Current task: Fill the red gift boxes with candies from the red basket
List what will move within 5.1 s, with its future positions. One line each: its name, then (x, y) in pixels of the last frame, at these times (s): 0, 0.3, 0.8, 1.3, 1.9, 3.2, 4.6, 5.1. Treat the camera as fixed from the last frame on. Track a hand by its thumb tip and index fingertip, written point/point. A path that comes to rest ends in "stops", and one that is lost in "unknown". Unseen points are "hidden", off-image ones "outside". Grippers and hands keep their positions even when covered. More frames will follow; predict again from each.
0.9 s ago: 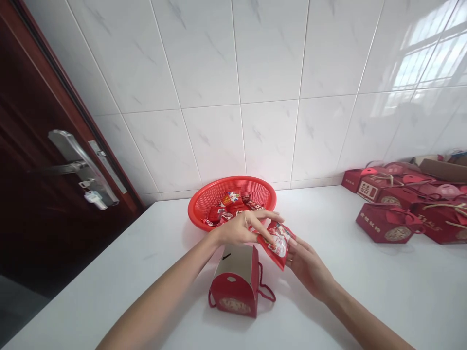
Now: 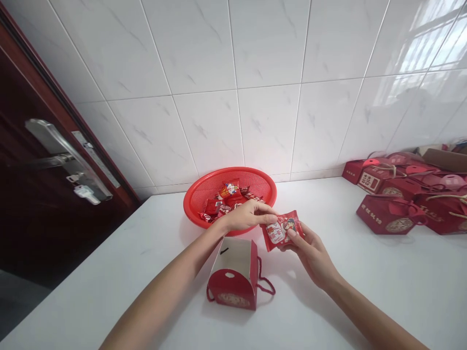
left hand: (279, 219)/(281, 224) (278, 215)/(262, 227) (276, 212)/(263, 225) (277, 221)/(259, 226) (277, 218)/(254, 220) (275, 216)/(259, 223) (231, 224)/(227, 221) (228, 225)/(224, 222)
right hand: (288, 227)/(280, 227) (291, 227)/(282, 222) (289, 228)/(281, 220) (289, 227)/(282, 221) (289, 228)/(282, 220) (290, 229)/(284, 221) (294, 232)/(288, 234) (292, 234)/(288, 236)

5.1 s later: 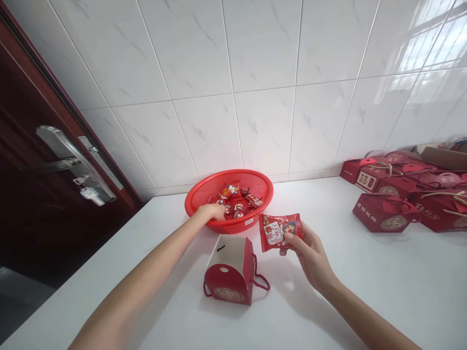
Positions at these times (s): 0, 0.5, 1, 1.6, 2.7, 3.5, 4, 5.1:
small dark red candy packet: hidden hidden hidden (239, 203) (247, 200) (282, 228) (290, 226) (281, 246)
left hand: (227, 225)/(223, 222) (230, 223)/(225, 220) (226, 223)/(223, 221) (233, 205)/(240, 197) (244, 197)/(252, 187) (274, 220)/(291, 214) (247, 204)/(249, 199) (232, 224)/(237, 220)
right hand: (285, 231)/(282, 233) (285, 232)/(282, 234) (285, 231)/(282, 235) (284, 233)/(282, 236) (283, 228)/(283, 232) (285, 232)/(280, 231) (290, 226)/(289, 231) (276, 236)/(275, 235)

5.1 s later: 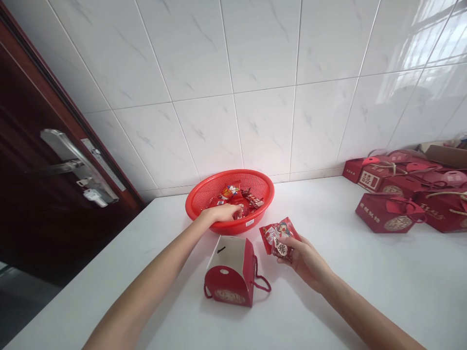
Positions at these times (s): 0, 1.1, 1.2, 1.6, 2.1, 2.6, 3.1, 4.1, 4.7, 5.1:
large red snack packet with cartoon print: (279, 237) (275, 245) (276, 245) (279, 241) (282, 238) (281, 240) (282, 240) (282, 263) (281, 258) (278, 256)
small dark red candy packet: (282, 247) (271, 254) (272, 254) (279, 250) (284, 247) (296, 282) (287, 292) (283, 293) (277, 273) (275, 273)
small red candy with white label: hidden hidden hidden hidden (246, 200) (248, 201) (248, 203) (248, 210) stops
left hand: (233, 225)/(238, 221) (235, 220)/(242, 220) (235, 220)/(243, 220) (239, 220)/(247, 215) (243, 205)/(247, 190) (245, 206)/(248, 193) (246, 210)/(248, 203) (246, 209)/(251, 205) stops
right hand: (277, 237)/(276, 236) (270, 254)/(274, 247) (271, 255)/(274, 245) (275, 238)/(275, 238) (277, 234)/(276, 234) (278, 229)/(278, 237) (282, 238)/(279, 236) (289, 317)/(274, 283) (294, 276)/(284, 281) (283, 276)/(274, 271)

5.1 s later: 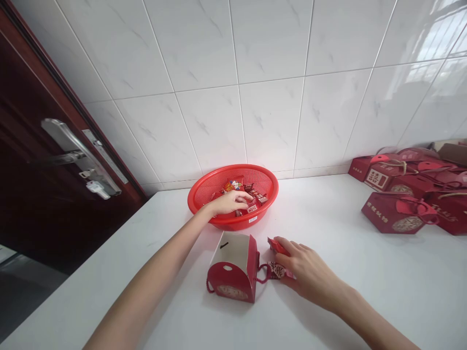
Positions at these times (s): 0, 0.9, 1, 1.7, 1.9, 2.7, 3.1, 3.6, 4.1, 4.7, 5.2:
large red snack packet with cartoon print: (281, 253) (299, 235) (298, 235) (293, 238) (293, 238) (292, 239) (291, 239) (289, 238) (290, 242) (286, 244) (288, 245)
small dark red candy packet: (278, 270) (294, 232) (294, 231) (293, 229) (292, 229) (291, 229) (290, 229) (288, 227) (288, 223) (286, 229) (288, 229)
small red candy with white label: (252, 207) (250, 203) (250, 203) (251, 200) (252, 201) (254, 203) (254, 200) (264, 210) (272, 231) (276, 233) (278, 235)
left hand: (251, 208)/(254, 203) (251, 201)/(255, 198) (251, 200)/(255, 195) (255, 203)/(254, 198) (254, 205)/(253, 201) (254, 207)/(254, 204) (254, 205)/(251, 200) (260, 213)/(268, 204) (265, 233)/(280, 227) (271, 233)/(283, 224) (275, 235)/(286, 226)
right hand: (286, 273)/(276, 268) (292, 238)/(299, 238) (291, 236)/(299, 237) (288, 229)/(298, 236) (288, 228)/(297, 236) (287, 229)/(295, 237) (287, 229)/(295, 236) (288, 225)/(291, 234) (294, 220)/(291, 232) (287, 230)/(288, 237) (287, 230)/(288, 238)

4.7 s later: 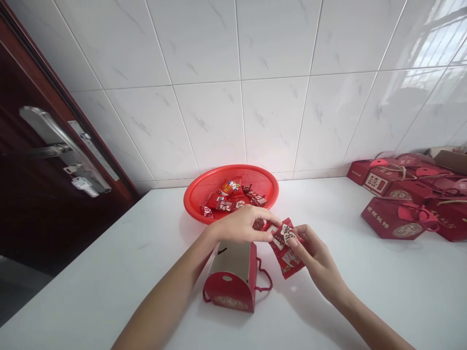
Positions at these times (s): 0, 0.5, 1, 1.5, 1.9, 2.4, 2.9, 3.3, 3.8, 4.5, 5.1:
large red snack packet with cartoon print: (288, 251) (290, 252) (289, 254) (290, 256) (290, 259) (290, 263) (286, 255) (286, 255) (287, 254) (287, 247) (288, 242)
small dark red candy packet: (288, 234) (290, 235) (291, 236) (292, 236) (292, 238) (293, 241) (292, 234) (291, 234) (291, 232) (298, 230) (303, 228)
small red candy with white label: (278, 239) (280, 241) (279, 242) (281, 245) (280, 247) (280, 249) (279, 243) (279, 244) (280, 243) (281, 234) (287, 230)
left hand: (272, 239)/(285, 229) (277, 241)/(289, 231) (276, 238)/(290, 235) (280, 241)/(288, 235) (283, 239)/(285, 240) (284, 241)/(287, 239) (283, 234)/(286, 231) (282, 236)/(284, 231) (283, 233)/(286, 232) (277, 214)/(280, 222) (239, 249)/(240, 259)
right hand: (290, 236)/(289, 242) (291, 237)/(290, 244) (290, 241)/(289, 244) (291, 239)/(289, 245) (293, 240)/(287, 247) (296, 241)/(287, 247) (295, 239)/(282, 234) (293, 239)/(281, 233) (295, 237)/(281, 231) (293, 236)/(287, 238) (297, 232)/(289, 232)

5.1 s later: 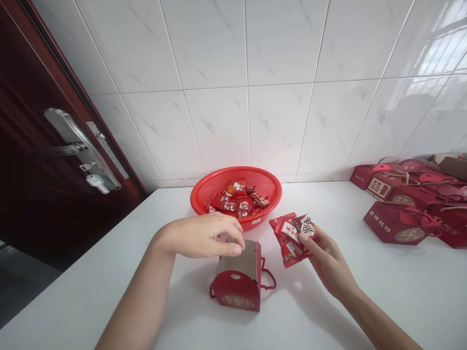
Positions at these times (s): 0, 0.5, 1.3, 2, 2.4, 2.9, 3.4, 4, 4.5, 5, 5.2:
red gift box with cord handles and beige flaps: (238, 276) (243, 274) (287, 274) (290, 275) (293, 272) (292, 272) (293, 272) (294, 272) (293, 273) (289, 265) (282, 256)
large red snack packet with cartoon print: (291, 241) (289, 235) (279, 233) (280, 248) (304, 249) (299, 253) (297, 260) (298, 264) (293, 264) (283, 255) (283, 255)
small dark red candy packet: (306, 227) (307, 229) (323, 236) (317, 244) (323, 237) (299, 242) (298, 246) (297, 252) hidden hidden hidden
small red candy with white label: (290, 229) (290, 228) (298, 239) (289, 249) (301, 242) (289, 246) (290, 254) (290, 255) hidden hidden hidden
left hand: (244, 246)/(245, 255) (241, 260)/(249, 244) (289, 279)/(292, 256) (285, 284)/(288, 263) (290, 289)/(292, 243) (293, 287)/(290, 250) (290, 285)/(292, 244) (291, 288)/(291, 234) (290, 289)/(295, 245) (283, 272)/(290, 233) (274, 260)/(281, 222)
right hand: (300, 231)/(292, 231) (299, 231)/(298, 235) (312, 241)/(306, 229) (305, 249)/(299, 246) (316, 244)/(308, 241) (298, 249)/(300, 256) (299, 252)/(309, 268) (301, 257)/(295, 266) (299, 263)/(286, 251) (301, 244)/(298, 239) (300, 240)/(297, 227)

